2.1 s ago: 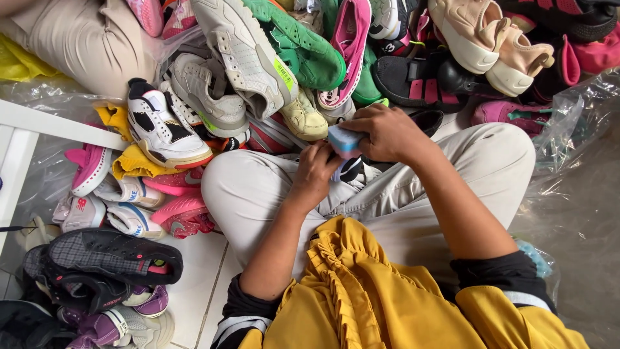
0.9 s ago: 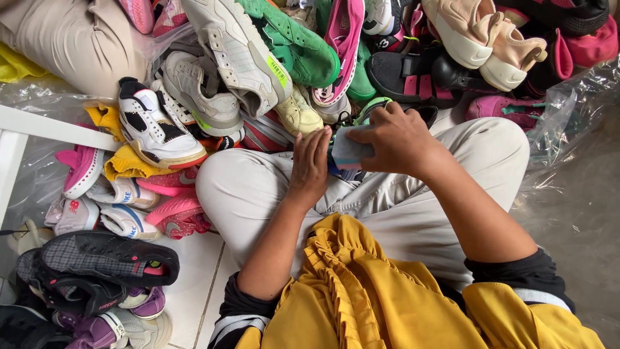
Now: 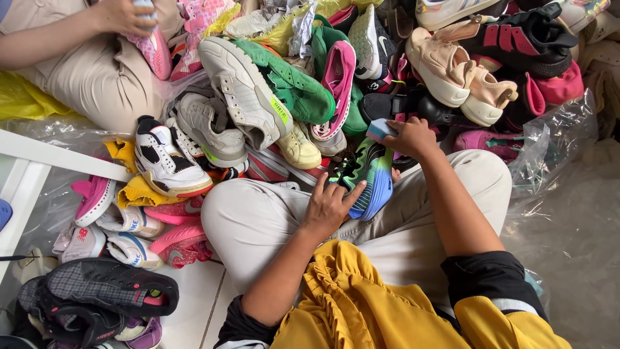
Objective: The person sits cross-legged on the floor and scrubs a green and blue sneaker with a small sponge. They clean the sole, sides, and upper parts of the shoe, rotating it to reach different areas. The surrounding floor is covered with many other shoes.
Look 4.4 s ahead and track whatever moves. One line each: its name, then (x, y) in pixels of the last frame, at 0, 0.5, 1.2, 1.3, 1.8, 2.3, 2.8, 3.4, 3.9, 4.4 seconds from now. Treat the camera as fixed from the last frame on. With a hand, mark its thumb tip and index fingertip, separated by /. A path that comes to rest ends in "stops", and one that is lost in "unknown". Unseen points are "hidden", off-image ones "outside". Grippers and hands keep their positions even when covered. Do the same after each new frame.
green and blue sneaker: (366, 178) (347, 186) (355, 167) (352, 164) (331, 159) (338, 164) (346, 151) (350, 120) (344, 123) (361, 123)
pink and blue sponge: (382, 131) (345, 145) (365, 123) (369, 119) (378, 120) (363, 150) (398, 134) (403, 129) (400, 132) (412, 131)
left hand: (347, 203)/(361, 183) (357, 199)/(341, 173) (351, 198)/(335, 165) (349, 194)/(331, 161) (306, 163)/(303, 167) (308, 161)/(314, 176) (307, 159)/(321, 164) (363, 149)/(354, 127) (362, 146)/(352, 144) (346, 142)/(350, 142)
right hand: (385, 139)/(387, 123) (349, 169)/(348, 135) (369, 133)/(371, 119) (368, 128)/(376, 115) (364, 142)/(381, 101) (371, 171)/(378, 137) (395, 160)/(417, 129) (390, 142)/(422, 130) (389, 141)/(419, 129) (402, 148)/(435, 120)

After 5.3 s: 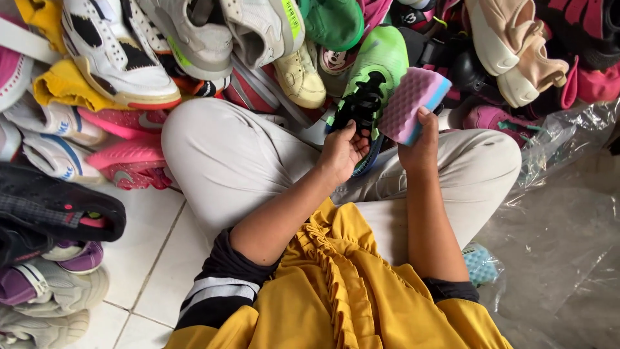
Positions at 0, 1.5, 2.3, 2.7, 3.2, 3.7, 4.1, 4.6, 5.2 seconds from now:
green and blue sneaker: (367, 97) (368, 98) (371, 95) (370, 93) (370, 103) (370, 103) (371, 104) (373, 99) (384, 99)
pink and blue sponge: (414, 105) (417, 99) (413, 86) (390, 120) (398, 74) (384, 97) (389, 65) (377, 91) (426, 48)
left hand: (355, 119)/(360, 128) (354, 99)/(369, 86) (376, 133)/(389, 132) (372, 133)/(374, 135) (368, 125)/(383, 104) (364, 127)/(375, 110) (365, 126)/(374, 91) (340, 58)/(367, 73) (360, 33)/(386, 44)
right hand: (420, 107)/(413, 118) (424, 99)/(414, 115) (405, 110)/(420, 64) (394, 149)/(391, 101) (394, 103)/(402, 52) (378, 126)/(391, 76) (384, 92)/(393, 45) (372, 117)/(383, 70) (413, 73)/(447, 31)

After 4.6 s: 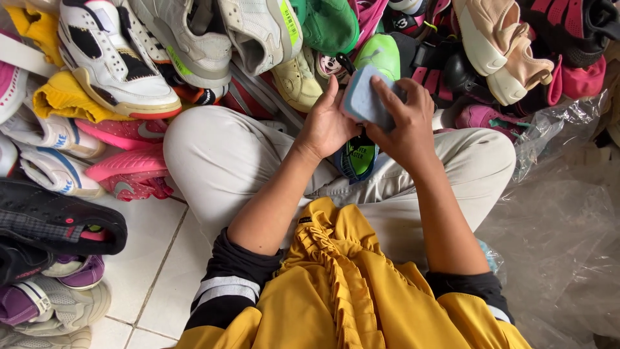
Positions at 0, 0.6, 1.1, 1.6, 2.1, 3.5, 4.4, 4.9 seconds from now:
pink and blue sponge: (371, 98) (416, 56) (400, 59) (386, 62) (416, 53) (378, 63) (390, 76) (418, 55)
left hand: (335, 69)/(361, 82) (353, 43)/(378, 53) (360, 74)/(377, 70) (360, 76)/(374, 79) (362, 72)/(376, 60) (339, 52)/(390, 63) (366, 93)/(367, 98) (373, 89)/(379, 83)
right hand: (367, 123)/(376, 79) (404, 80)/(435, 40) (392, 83)/(410, 39) (379, 86)/(396, 46) (402, 74)/(431, 36) (371, 83)/(383, 48) (382, 100)/(390, 56) (411, 82)/(423, 35)

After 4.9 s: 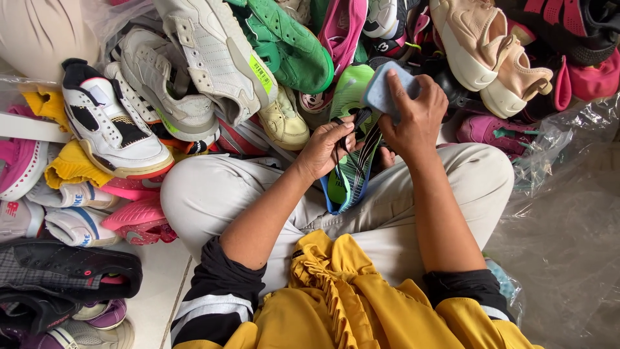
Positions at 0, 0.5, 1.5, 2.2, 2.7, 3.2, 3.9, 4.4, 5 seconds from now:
pink and blue sponge: (391, 89) (366, 104) (356, 107) (369, 147) (367, 146) (372, 141) (386, 134) (410, 130) (407, 128)
left hand: (352, 124)/(360, 115) (348, 131)/(356, 121) (302, 94)/(342, 111) (325, 111)/(338, 94) (329, 116)/(333, 95) (331, 127)/(335, 106) (332, 132)/(334, 123) (330, 141)/(320, 136) (349, 135)/(351, 126)
right hand: (390, 115)/(391, 71) (371, 127)/(365, 87) (357, 127)/(356, 95) (383, 163)/(361, 132) (379, 162)/(359, 128) (372, 153)/(363, 128) (390, 143)/(375, 120) (414, 142)/(403, 124) (409, 136)/(406, 105)

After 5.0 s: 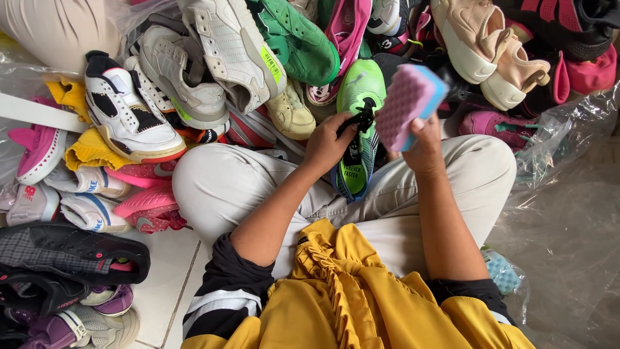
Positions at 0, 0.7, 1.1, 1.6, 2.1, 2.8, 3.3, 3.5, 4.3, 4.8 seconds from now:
pink and blue sponge: (410, 107) (375, 106) (352, 118) (388, 95) (357, 108) (365, 109) (379, 95) (391, 91) (380, 101) (356, 111)
left hand: (354, 122)/(355, 114) (348, 115)/(352, 114) (341, 117)/(346, 114) (344, 118)/(348, 108) (344, 117)/(347, 107) (341, 113)/(345, 102) (342, 118)/(346, 109) stops
right hand: (411, 113)/(409, 86) (374, 126)/(386, 87) (346, 140)/(355, 99) (379, 114)/(399, 77) (356, 127)/(358, 94) (359, 129)/(370, 98) (376, 116)/(382, 83) (383, 112)/(396, 78) (382, 126)/(388, 86) (353, 131)/(362, 97)

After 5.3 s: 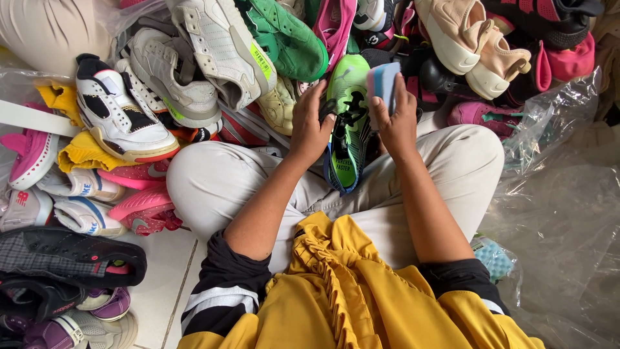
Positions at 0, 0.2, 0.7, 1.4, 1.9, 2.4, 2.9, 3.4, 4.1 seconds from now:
pink and blue sponge: (384, 89) (361, 119) (392, 124) (389, 124) stops
left hand: (330, 114)/(325, 81) (341, 121)/(340, 128) (332, 140)/(346, 128) (335, 139)/(338, 133) (346, 135)/(349, 127) (355, 148)/(365, 135) (345, 136)/(346, 127) (332, 141)/(341, 123) (341, 136)/(346, 128)
right hand: (375, 99)/(401, 74) (337, 154)/(381, 100) (372, 148)/(410, 105) (364, 150)/(399, 109) (368, 148)/(401, 110) (369, 145)/(403, 111) (366, 146)/(402, 112) (365, 148)/(401, 112) (363, 150)/(401, 115)

